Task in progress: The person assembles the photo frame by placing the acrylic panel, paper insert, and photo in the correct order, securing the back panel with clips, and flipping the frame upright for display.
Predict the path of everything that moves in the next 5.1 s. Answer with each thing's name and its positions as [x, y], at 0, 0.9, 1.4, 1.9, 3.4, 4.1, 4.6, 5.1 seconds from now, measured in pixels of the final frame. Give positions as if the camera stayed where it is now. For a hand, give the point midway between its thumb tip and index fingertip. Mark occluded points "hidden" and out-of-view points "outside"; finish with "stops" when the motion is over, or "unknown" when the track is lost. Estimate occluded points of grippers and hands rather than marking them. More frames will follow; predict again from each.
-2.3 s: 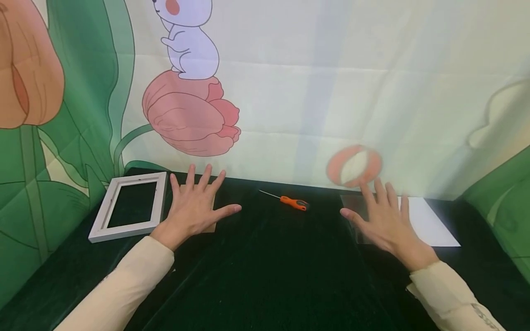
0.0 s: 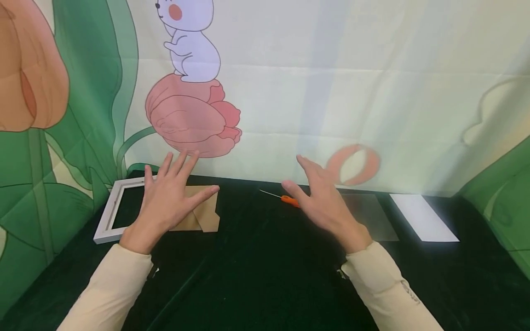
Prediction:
left hand: [212, 169] [181, 159] [157, 156] [143, 159] [127, 180] [122, 189] [123, 199] [121, 200]
right hand: [289, 170] [247, 166] [229, 168] [209, 173] [185, 184] [181, 198] [171, 208] [170, 208]

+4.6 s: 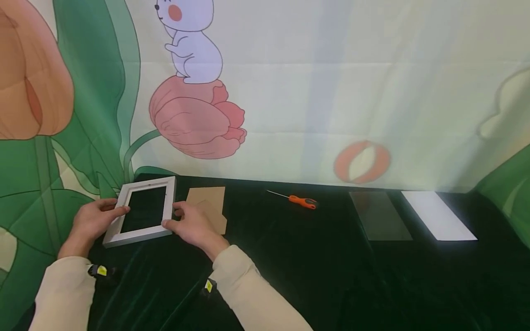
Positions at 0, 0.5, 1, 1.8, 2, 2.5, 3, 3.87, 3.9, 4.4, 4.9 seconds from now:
white picture frame: [143, 210] [143, 209] [148, 204] [149, 203] [150, 205] [154, 201] [167, 197] [213, 196] [215, 196] [245, 206] [264, 213]
left hand: [131, 202] [129, 203] [133, 198] [134, 192] [136, 190] [142, 187] [154, 181] [195, 180] [197, 180] [224, 189] [241, 196]
right hand: [177, 210] [176, 211] [180, 205] [181, 203] [183, 201] [189, 195] [203, 191] [245, 187] [247, 188] [273, 196] [293, 203]

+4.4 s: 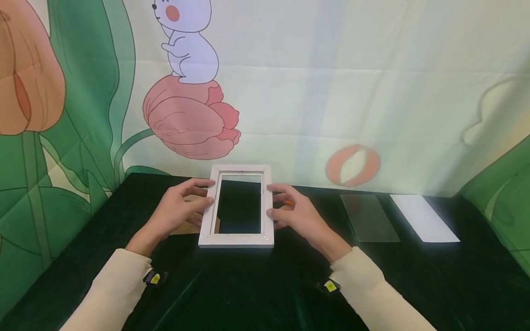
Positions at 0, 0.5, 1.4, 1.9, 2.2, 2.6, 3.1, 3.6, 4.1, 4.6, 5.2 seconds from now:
white picture frame: [238, 205] [257, 212] [276, 228] [279, 237] [281, 242] [283, 243] [285, 247] stops
left hand: [218, 189] [234, 196] [251, 210] [255, 218] [257, 222] [258, 224] [261, 228] [265, 225] stops
right hand: [267, 196] [285, 203] [301, 216] [303, 221] [305, 225] [305, 226] [307, 226] [310, 226] stops

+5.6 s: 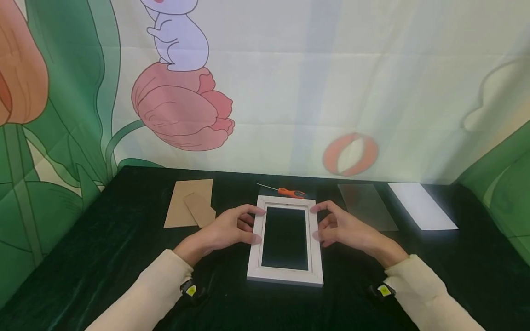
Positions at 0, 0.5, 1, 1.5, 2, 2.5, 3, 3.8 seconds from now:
right hand: [309, 217] [308, 218] [308, 219] [308, 219] [308, 219] [308, 219] [309, 218] [319, 207]

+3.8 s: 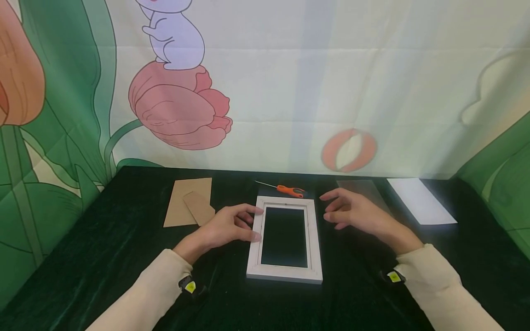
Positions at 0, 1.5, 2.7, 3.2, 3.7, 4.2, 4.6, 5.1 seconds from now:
right hand: [318, 204] [343, 188] [362, 183] [366, 185] [370, 186] [370, 190] [370, 193] [365, 194]

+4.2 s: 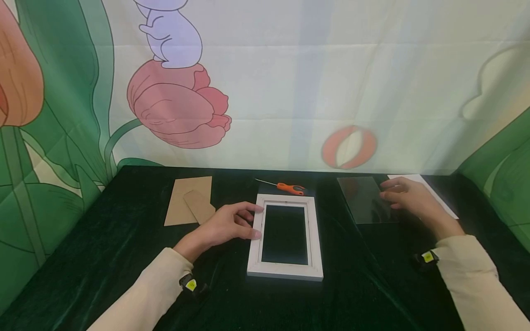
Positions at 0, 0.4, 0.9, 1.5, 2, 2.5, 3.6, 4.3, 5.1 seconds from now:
clear acrylic panel: [366, 200] [366, 200] [365, 200] [364, 200] [362, 201] [361, 200] [362, 199] [364, 192] [349, 183]
right hand: [371, 187] [371, 190] [366, 191] [366, 193] [369, 193] [368, 194] [370, 191] [370, 179] [363, 176]

